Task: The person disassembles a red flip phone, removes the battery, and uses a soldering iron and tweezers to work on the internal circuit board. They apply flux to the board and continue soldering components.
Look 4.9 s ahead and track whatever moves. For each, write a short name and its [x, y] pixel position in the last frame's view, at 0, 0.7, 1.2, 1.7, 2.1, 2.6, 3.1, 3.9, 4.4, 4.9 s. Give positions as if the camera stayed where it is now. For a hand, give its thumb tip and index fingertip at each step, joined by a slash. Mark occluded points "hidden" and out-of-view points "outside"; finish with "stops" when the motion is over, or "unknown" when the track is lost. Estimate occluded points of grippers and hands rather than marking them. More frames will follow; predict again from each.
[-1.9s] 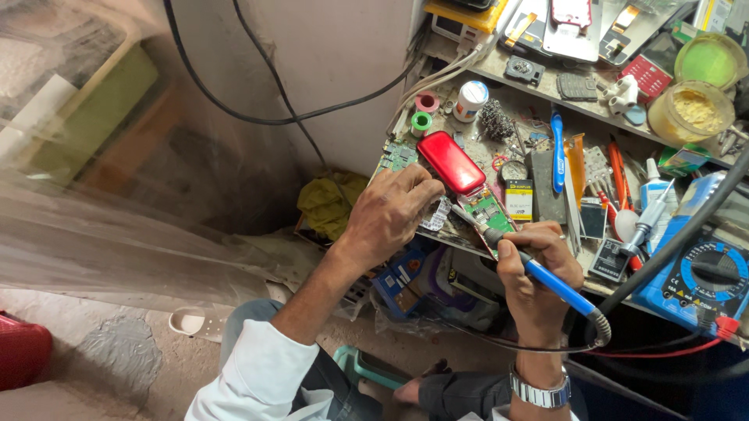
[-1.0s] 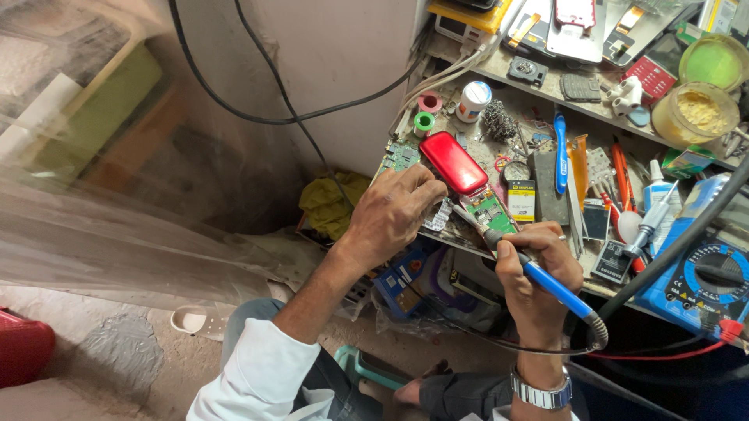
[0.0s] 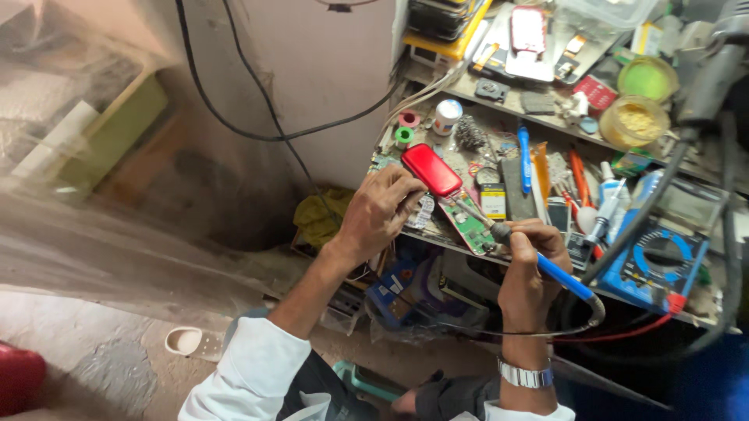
blue soldering iron: [538, 260] [589, 381] [586, 372] [578, 336] [570, 309] [536, 283] [514, 269] stops
white keypad circuit board: [418, 212] [418, 212] [418, 212] [408, 239] [420, 223] [418, 233] stops
left hand: [421, 199]/[421, 187] [516, 253]/[512, 248] [425, 255]/[437, 209] [413, 242]/[433, 209] [434, 252]/[433, 182] [426, 268]/[428, 203] [428, 253]/[426, 203] stops
right hand: [519, 237]/[519, 233] [577, 351]/[589, 347] [573, 336]/[582, 336] [565, 308]/[573, 302] [552, 284]/[561, 277] [512, 265]/[521, 260] [492, 254]/[501, 249] [486, 253]/[497, 248] stops

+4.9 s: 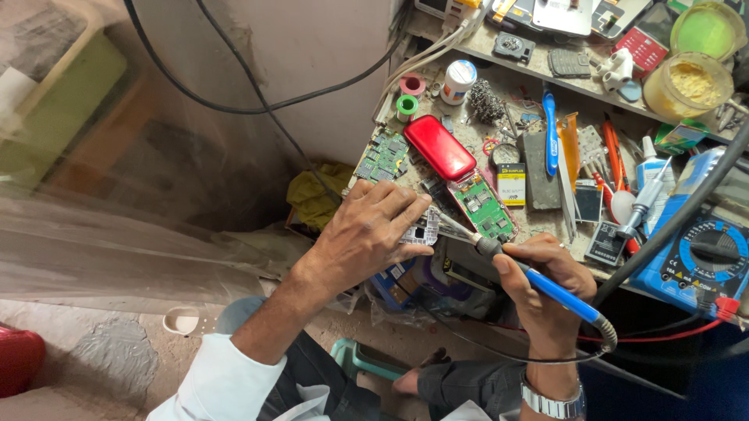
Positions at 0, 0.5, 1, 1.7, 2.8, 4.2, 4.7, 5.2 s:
blue soldering iron: [527, 272] [527, 272] [528, 275] [537, 276] [641, 275] [643, 234] [595, 208] [589, 210]
metal tweezers: [566, 192] [566, 192] [566, 192] [566, 192] [603, 188] [583, 192] [542, 171] [538, 174]
white keypad circuit board: [415, 227] [416, 227] [416, 227] [416, 229] [417, 223] hidden [460, 321] [460, 321]
left hand: [428, 256]/[428, 197] [429, 256]/[428, 197] [429, 256]/[427, 197] [428, 258]/[429, 198] [416, 259]/[424, 190] [531, 237]/[525, 211] [501, 183]/[503, 167] [516, 192]/[512, 173]
right hand: [498, 257]/[510, 249] [498, 257]/[511, 249] [498, 260]/[511, 250] [511, 259]/[521, 251] [632, 237]/[660, 225] [601, 205]/[611, 197] [561, 183]/[577, 180] [555, 185]/[569, 182]

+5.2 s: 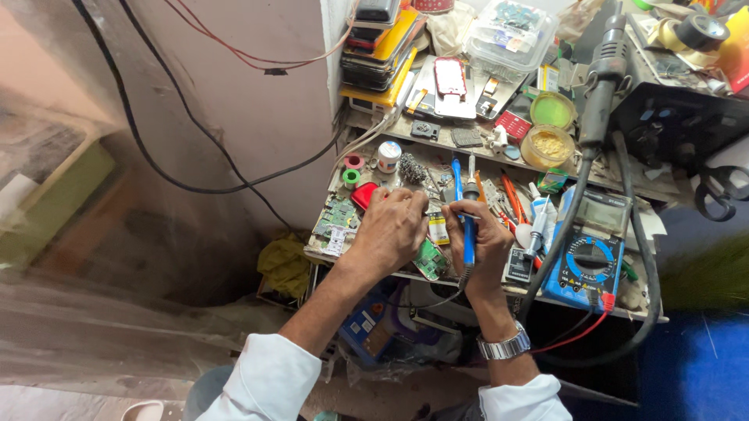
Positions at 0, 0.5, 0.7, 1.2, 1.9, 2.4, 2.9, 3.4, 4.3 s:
blue soldering iron: [469, 225] [473, 226] [472, 226] [480, 226] [485, 226] [463, 294] [441, 297] [434, 292] [469, 296]
metal tweezers: [452, 210] [454, 210] [454, 209] [461, 208] [463, 208] [448, 275] [425, 274] [420, 274] [457, 264]
white keypad circuit board: [337, 241] [337, 241] [337, 241] [337, 241] [337, 241] [337, 241] [328, 245] [325, 239] [320, 241]
left hand: [426, 220]/[421, 208] [425, 221]/[421, 207] [425, 223]/[422, 208] [424, 225]/[422, 210] [421, 226]/[419, 199] [369, 265]/[363, 226] [369, 278]/[360, 230] stops
right hand: [445, 211]/[453, 208] [446, 210]/[457, 209] [445, 210]/[456, 209] [454, 207]/[461, 208] [457, 207]/[464, 206] [434, 267]/[446, 263] [410, 275]/[424, 272] [404, 274]/[416, 269] [437, 260]/[454, 260]

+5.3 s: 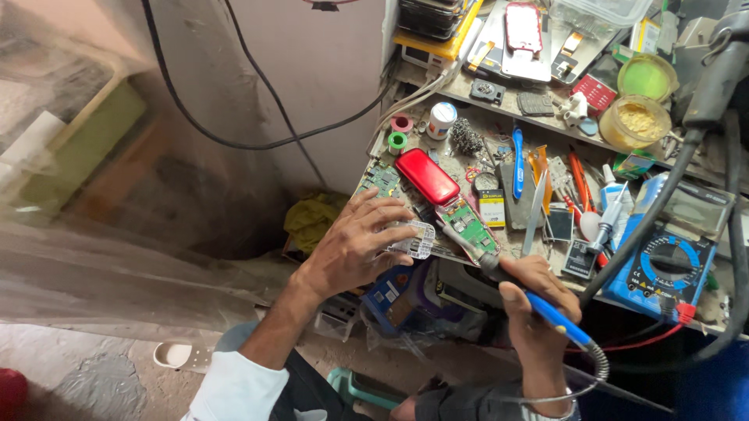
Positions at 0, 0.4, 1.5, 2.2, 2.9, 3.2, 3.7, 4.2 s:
blue soldering iron: [530, 298] [514, 290] [505, 285] stops
white keypad circuit board: [411, 239] [408, 219] [396, 213] stops
right hand: [501, 282]/[508, 261] [489, 274]/[495, 262] [482, 273]/[488, 258] [479, 275]/[483, 258] stops

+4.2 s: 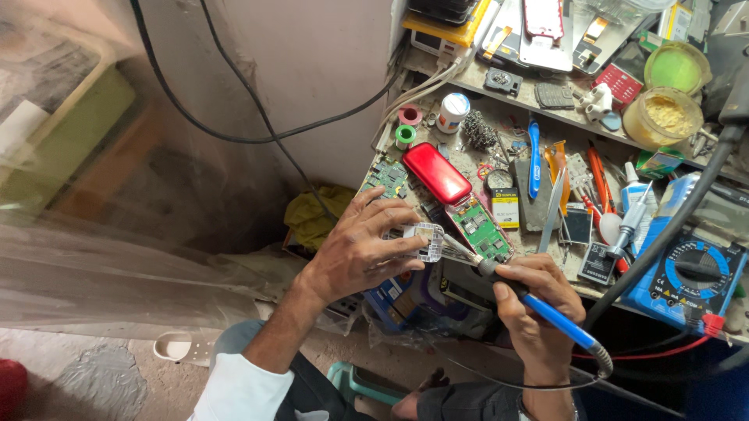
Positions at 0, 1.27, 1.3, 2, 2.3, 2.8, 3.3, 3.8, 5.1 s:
blue soldering iron: [525, 298] [539, 301] [539, 301] [519, 317] [519, 317] [519, 316] [519, 316] [516, 314] [525, 317]
right hand: [499, 286]/[502, 270] [511, 292]/[515, 274] [511, 292]/[515, 275] [495, 299]/[505, 285] [493, 301]/[502, 287] [492, 300]/[500, 285] [493, 297]/[501, 282] [492, 299]/[500, 282] [500, 301]/[510, 286]

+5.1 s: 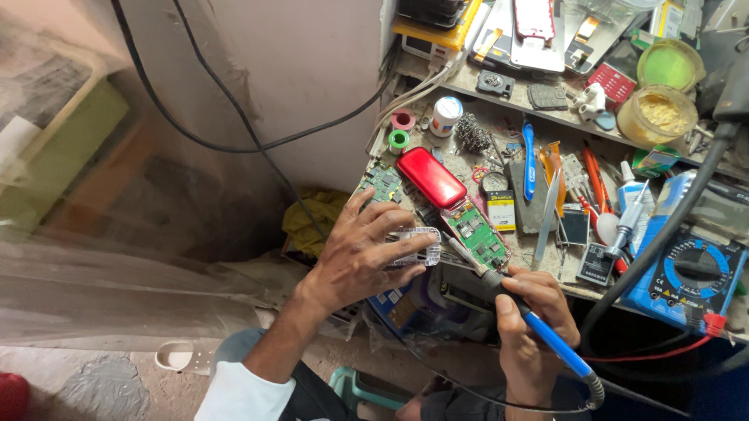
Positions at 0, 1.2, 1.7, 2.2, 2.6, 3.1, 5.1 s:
blue soldering iron: [525, 315] [532, 316] [546, 312] [594, 373] [516, 409] outside hidden
left hand: [419, 267]/[436, 238] [423, 267]/[433, 242] [422, 271]/[420, 229] [420, 286]/[420, 222] [387, 350]/[381, 319] outside unknown
right hand: [500, 298]/[509, 283] [508, 300]/[517, 284] [526, 294]/[534, 277] [560, 351]/[577, 328] [482, 373]/[499, 355] outside/[276, 406] unknown

